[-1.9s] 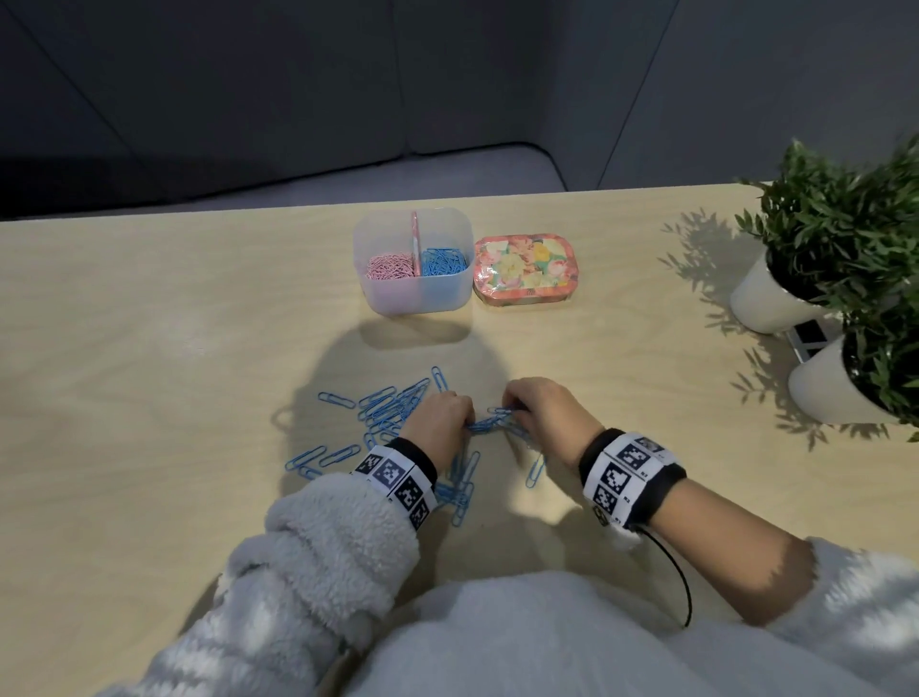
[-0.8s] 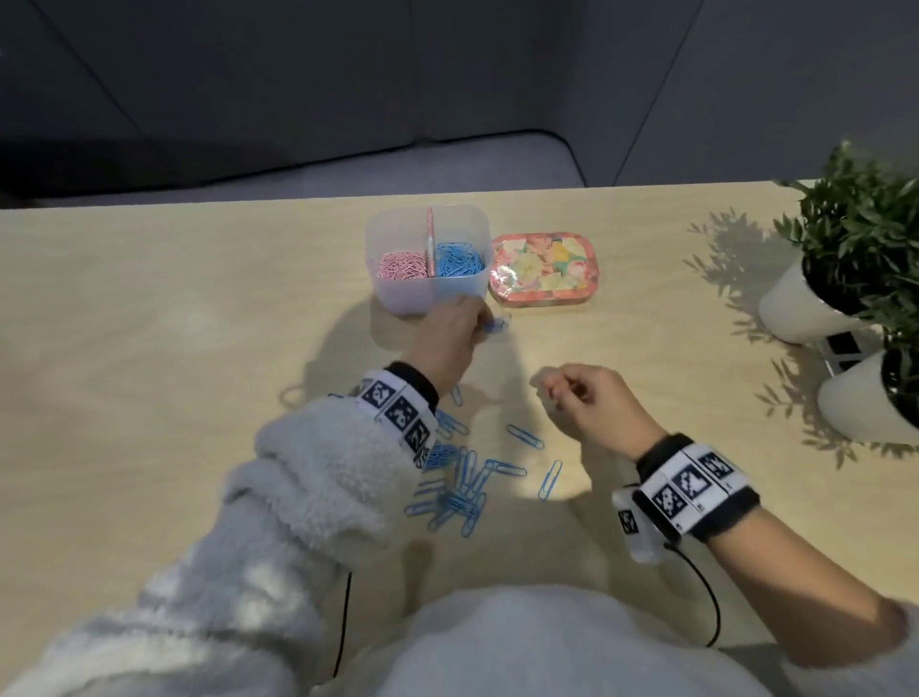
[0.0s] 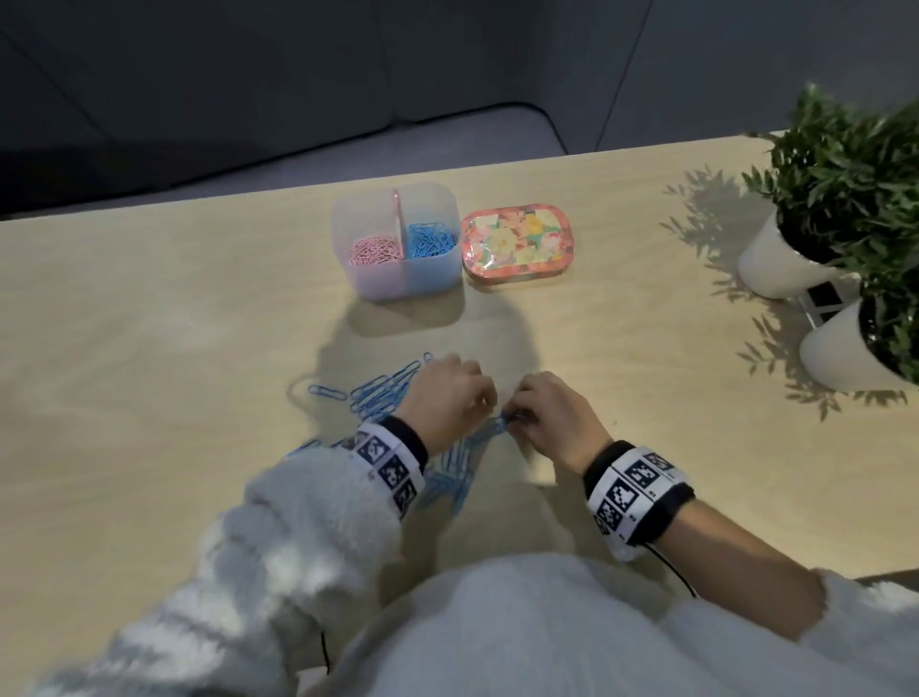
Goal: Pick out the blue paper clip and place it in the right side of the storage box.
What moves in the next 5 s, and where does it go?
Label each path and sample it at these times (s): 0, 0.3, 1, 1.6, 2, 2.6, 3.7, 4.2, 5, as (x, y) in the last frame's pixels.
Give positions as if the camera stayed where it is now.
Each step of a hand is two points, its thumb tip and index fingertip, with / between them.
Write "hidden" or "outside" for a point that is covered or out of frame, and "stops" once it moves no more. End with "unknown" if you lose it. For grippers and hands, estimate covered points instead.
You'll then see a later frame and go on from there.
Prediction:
pile of blue paper clips: (395, 400) (395, 400) (395, 400) (395, 400) (395, 400) (395, 400) (383, 439) (416, 449) (416, 453)
small bunch of blue paper clips: (503, 421) (504, 433) (482, 422) (493, 452) (503, 459) (513, 301) hidden hidden hidden
small bunch of blue paper clips: hidden hidden (455, 469) (449, 493) (449, 400) (442, 234) hidden hidden hidden
left hand: (489, 408)/(488, 406) (478, 441)/(477, 437) (469, 527)/(440, 483) (447, 507)/(443, 504) (448, 400)/(449, 397) (438, 229)/(433, 221) (397, 458)/(360, 415) (427, 442)/(389, 398) (395, 479)/(388, 408)
right hand: (508, 422)/(503, 417) (516, 430)/(517, 428) (481, 426)/(475, 426) (496, 457)/(497, 448) (506, 462)/(509, 458) (508, 305)/(511, 308) (417, 413)/(390, 396) (440, 412)/(441, 400) (449, 498)/(435, 393)

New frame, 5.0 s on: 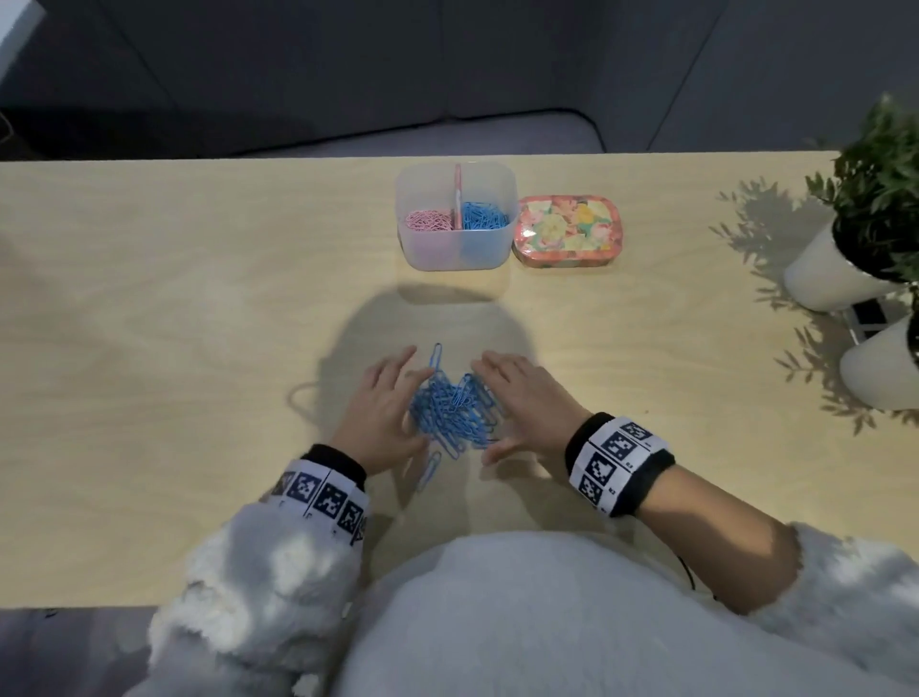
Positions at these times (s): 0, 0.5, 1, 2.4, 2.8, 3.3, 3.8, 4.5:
pile of blue paper clips: (455, 411) (469, 410) (478, 410) (472, 407) stops
small bunch of blue paper clips: hidden (475, 403) (503, 304) hidden hidden hidden hidden hidden
small bunch of blue paper clips: hidden hidden hidden hidden (516, 414) (503, 420) (548, 397) (507, 198)
left hand: (429, 437)/(429, 370) (445, 434)/(456, 413) (461, 395)/(463, 389) (450, 284)/(439, 293) (430, 479)/(395, 449) (433, 431)/(441, 415) (464, 299)/(469, 299) (473, 338)/(474, 337)
right hand: (480, 462)/(475, 361) (491, 407)/(477, 393) (507, 312)/(505, 299) (554, 390)/(553, 389) (498, 451)/(510, 395) (512, 418)/(507, 414) (562, 401)/(550, 401) (520, 204)/(506, 203)

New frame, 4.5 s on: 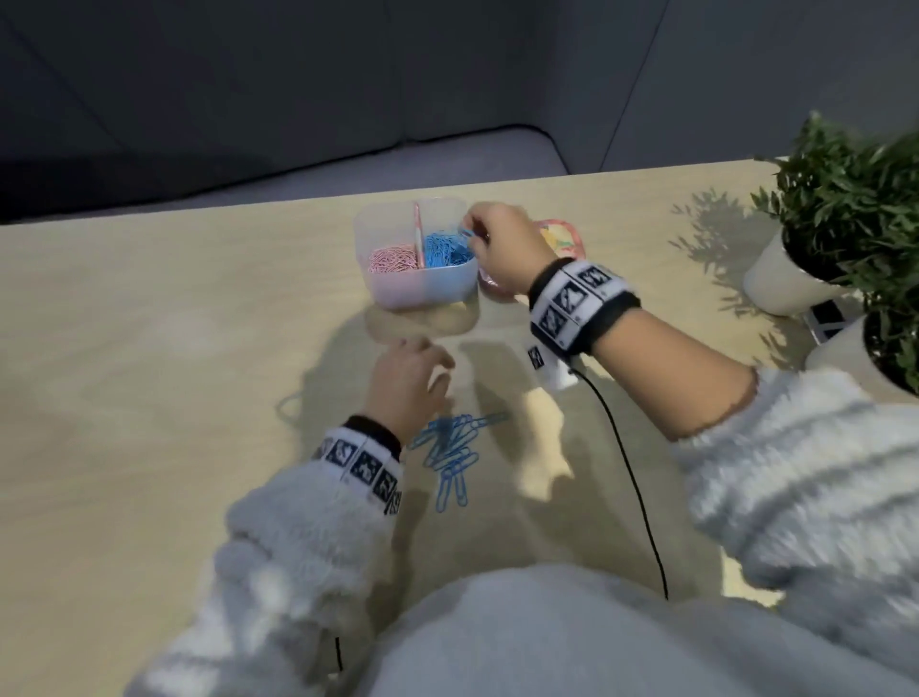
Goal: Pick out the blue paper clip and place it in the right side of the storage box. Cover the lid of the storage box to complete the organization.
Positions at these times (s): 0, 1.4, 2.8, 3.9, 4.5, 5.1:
blue paper clip: hidden hidden (454, 439) (465, 445) (451, 241) hidden
small bunch of blue paper clips: hidden hidden (500, 398) (511, 420) (565, 375) (533, 371)
left hand: (446, 377)/(447, 375) (454, 454)/(454, 427) (441, 275)/(439, 275) (461, 442)/(455, 438) (453, 234)/(447, 233) (365, 275)/(350, 231)
right hand: (479, 239)/(466, 239) (473, 445)/(460, 425) (482, 222)/(465, 221) (527, 414)/(522, 417) (569, 379)/(565, 382) (521, 382)/(532, 387)

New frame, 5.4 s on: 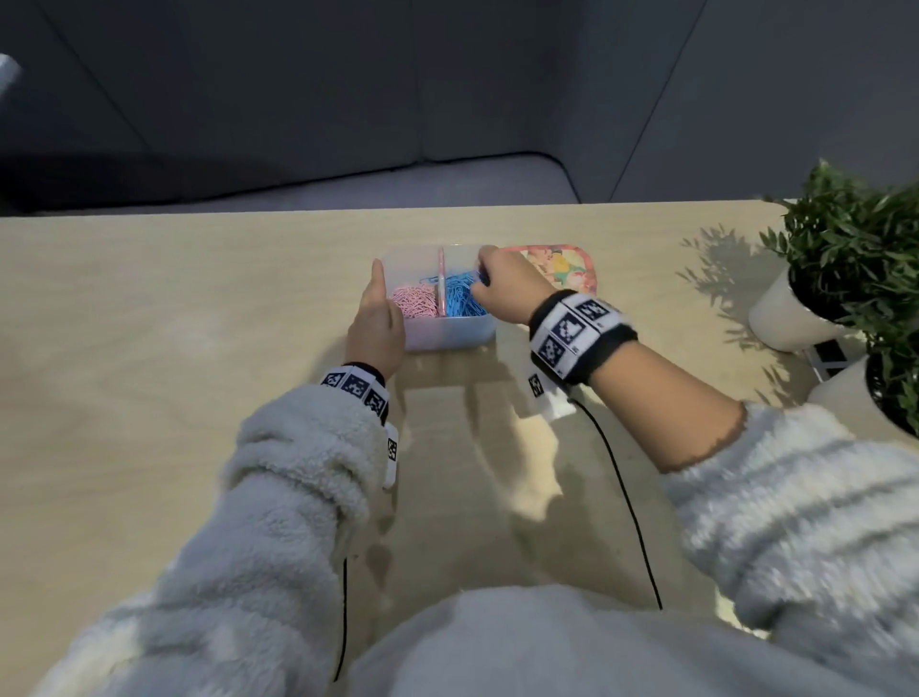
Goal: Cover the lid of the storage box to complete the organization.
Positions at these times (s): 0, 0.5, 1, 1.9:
translucent storage box: (439, 297) (441, 297) (441, 298) (448, 322)
floral box lid: (560, 269) (540, 274) (555, 280) (440, 272)
left hand: (387, 301)/(373, 260) (389, 301)/(373, 262) (389, 301)/(372, 262) (382, 250)/(389, 248)
right hand: (478, 285)/(481, 284) (545, 280)/(585, 267) (552, 295)/(604, 253) (461, 252)/(483, 246)

